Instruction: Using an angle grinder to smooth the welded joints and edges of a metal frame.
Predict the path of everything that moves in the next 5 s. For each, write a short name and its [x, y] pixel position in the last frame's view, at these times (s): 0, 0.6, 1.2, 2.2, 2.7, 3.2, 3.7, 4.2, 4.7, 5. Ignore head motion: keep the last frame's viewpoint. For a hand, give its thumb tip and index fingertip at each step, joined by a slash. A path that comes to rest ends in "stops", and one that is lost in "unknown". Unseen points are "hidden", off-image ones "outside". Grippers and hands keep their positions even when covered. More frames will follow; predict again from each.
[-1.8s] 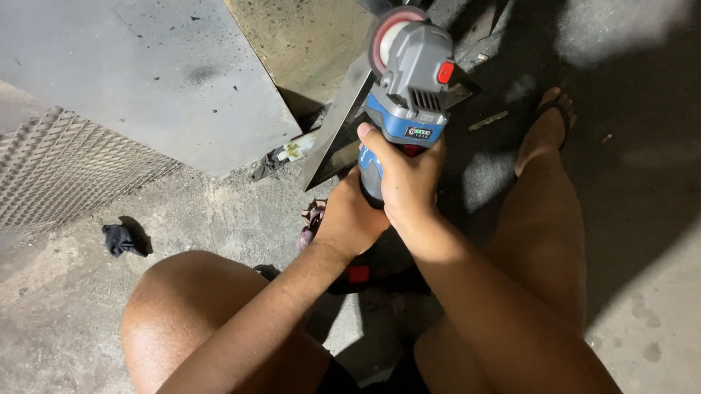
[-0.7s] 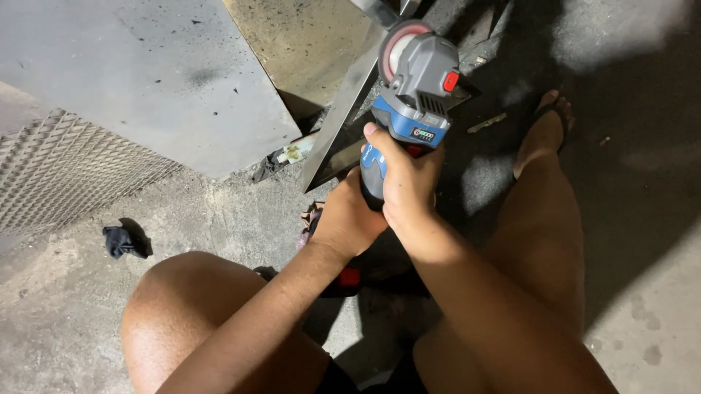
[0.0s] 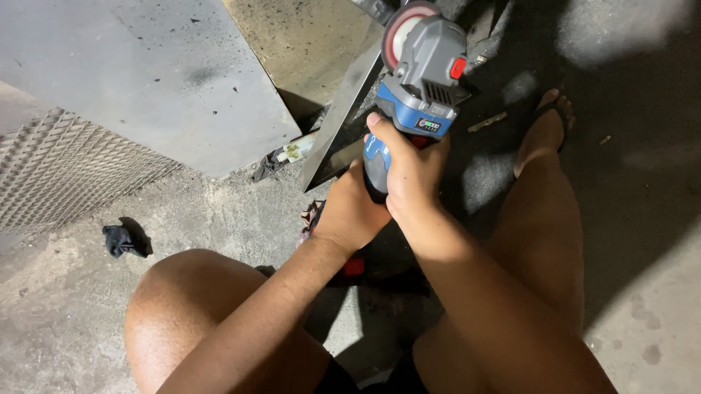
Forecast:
blue and grey cordless angle grinder: [407, 114] [398, 115] [396, 116] [396, 121] [393, 122] [391, 123] [395, 124] [392, 123] [392, 125] [400, 125]
left hand: [398, 195]/[374, 171] [400, 198]/[373, 170] [399, 193]/[370, 171] [400, 197]/[369, 171] [401, 195]/[369, 172] [396, 196]/[364, 169] [390, 196]/[363, 171] [392, 198]/[363, 172] [393, 199]/[365, 175] [387, 203]/[364, 178]
right hand: [371, 111]/[401, 104] [360, 115]/[393, 102] [356, 115]/[392, 101] [349, 118]/[395, 105] [353, 121]/[391, 103] [348, 121]/[391, 103] [358, 120]/[393, 108] [353, 120]/[393, 102] [353, 125]/[389, 113] [367, 123]/[392, 117]

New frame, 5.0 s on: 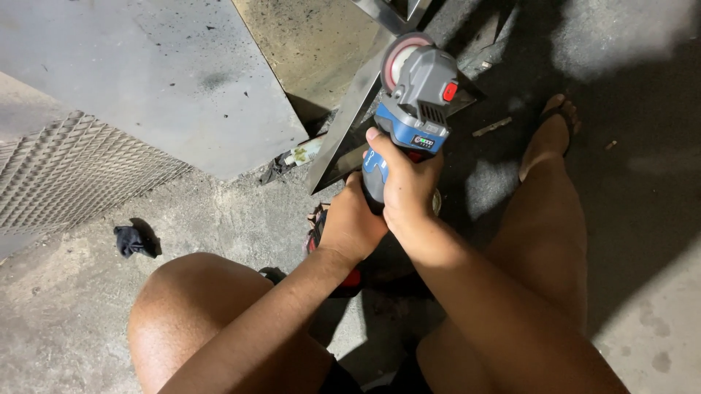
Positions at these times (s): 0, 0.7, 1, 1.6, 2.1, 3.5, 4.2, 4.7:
left hand: [390, 209]/[367, 183] [389, 212]/[365, 184] [398, 206]/[371, 178] [392, 203]/[368, 177] [388, 202]/[367, 174] [404, 196]/[369, 172] [404, 198]/[367, 171] [403, 203]/[372, 177]
right hand: [371, 129]/[396, 123] [374, 131]/[398, 125] [364, 127]/[400, 115] [370, 126]/[406, 117] [372, 121]/[403, 115] [352, 127]/[392, 105] [354, 130]/[395, 109] [355, 135]/[395, 115]

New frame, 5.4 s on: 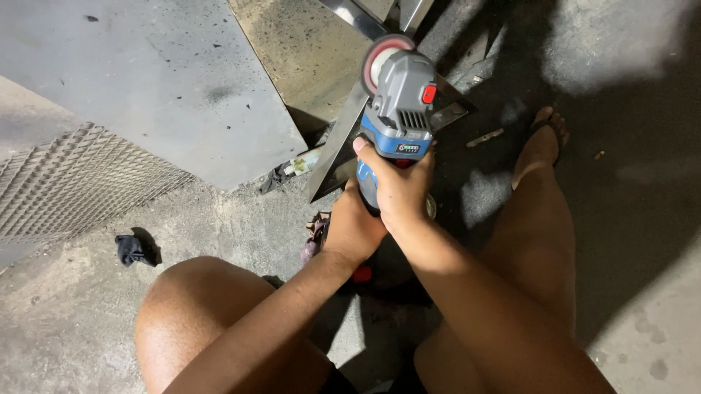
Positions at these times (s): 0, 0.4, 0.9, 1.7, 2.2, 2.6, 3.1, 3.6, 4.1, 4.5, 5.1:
blue and grey cordless angle grinder: [390, 140] [397, 138] [397, 134] [395, 133] [399, 132] [403, 125] [396, 127] [399, 127] stops
right hand: [351, 143]/[390, 124] [359, 138]/[400, 121] [357, 135]/[401, 117] [362, 129]/[399, 117] [368, 127]/[402, 119] [370, 119]/[403, 111] [363, 122]/[399, 111] [365, 120]/[402, 113] [372, 121]/[402, 117] stops

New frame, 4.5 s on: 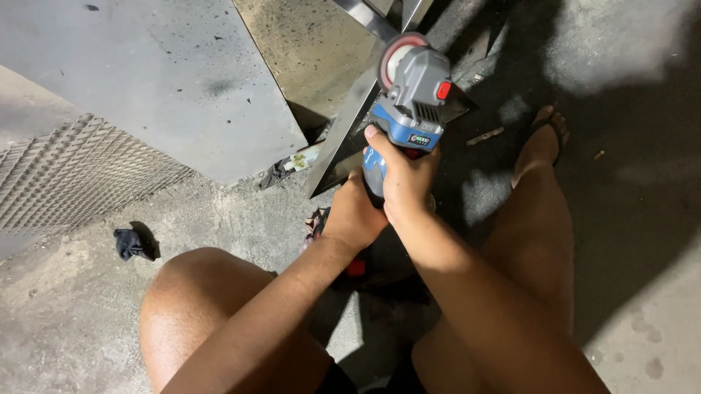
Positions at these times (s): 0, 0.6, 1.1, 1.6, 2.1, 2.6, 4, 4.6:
blue and grey cordless angle grinder: [401, 129] [404, 129] [401, 126] [400, 128] [395, 124] [398, 122] [455, 121] [439, 123]
left hand: [395, 198]/[370, 176] [390, 199]/[369, 180] [395, 199]/[370, 178] [394, 203]/[368, 179] [402, 196]/[371, 178] [396, 196]/[368, 174] outside [417, 267]/[414, 233]
right hand: [369, 124]/[402, 116] [372, 122]/[399, 118] [369, 121]/[401, 113] [368, 124]/[398, 116] [355, 123]/[391, 104] [364, 119]/[394, 109] [435, 104]/[467, 105] [416, 115]/[450, 116]

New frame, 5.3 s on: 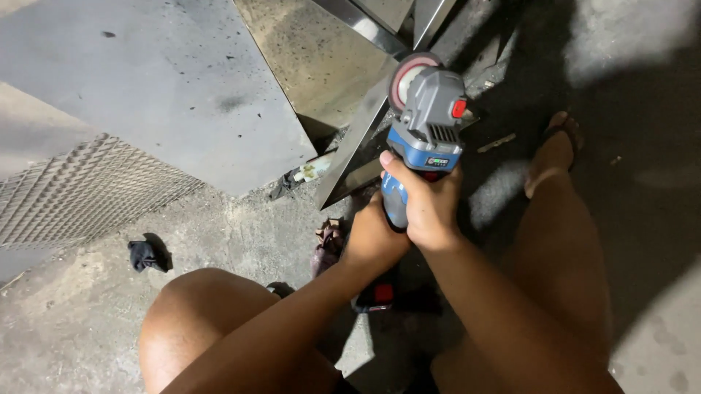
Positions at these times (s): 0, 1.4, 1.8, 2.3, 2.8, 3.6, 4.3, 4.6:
right hand: [382, 151]/[408, 145] [372, 152]/[410, 136] [357, 157]/[405, 131] [367, 148]/[410, 131] [375, 148]/[410, 136] [377, 147]/[404, 138] [360, 156]/[397, 135] [369, 152]/[398, 140]

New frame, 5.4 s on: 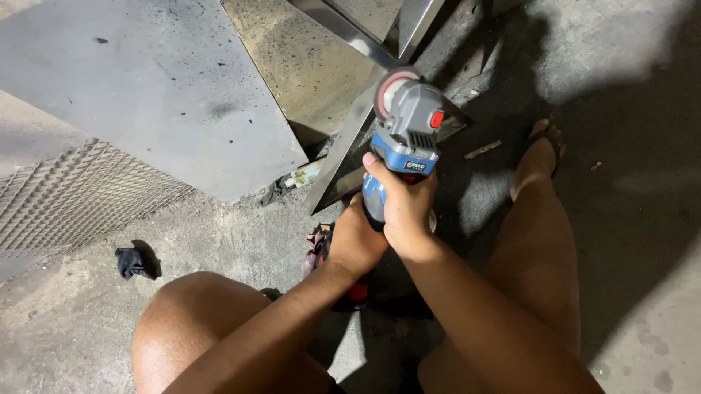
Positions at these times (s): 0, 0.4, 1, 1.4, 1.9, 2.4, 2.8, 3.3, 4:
blue and grey cordless angle grinder: [398, 156] [396, 156] [395, 158] [398, 157] [398, 154] [395, 153] [396, 155] [393, 148] [390, 143]
left hand: [398, 226]/[372, 199] [400, 223]/[371, 197] [398, 225]/[369, 199] [399, 225]/[370, 198] [398, 223]/[371, 197] [398, 219]/[372, 192] [390, 221]/[367, 196] [396, 214]/[368, 190] [399, 206]/[365, 176]
right hand: [362, 152]/[392, 143] [360, 152]/[389, 142] [365, 154]/[398, 144] [368, 151]/[402, 144] [365, 145]/[400, 137] [354, 150]/[401, 135] [363, 148]/[398, 138] [349, 146]/[392, 125] [346, 149]/[379, 126]

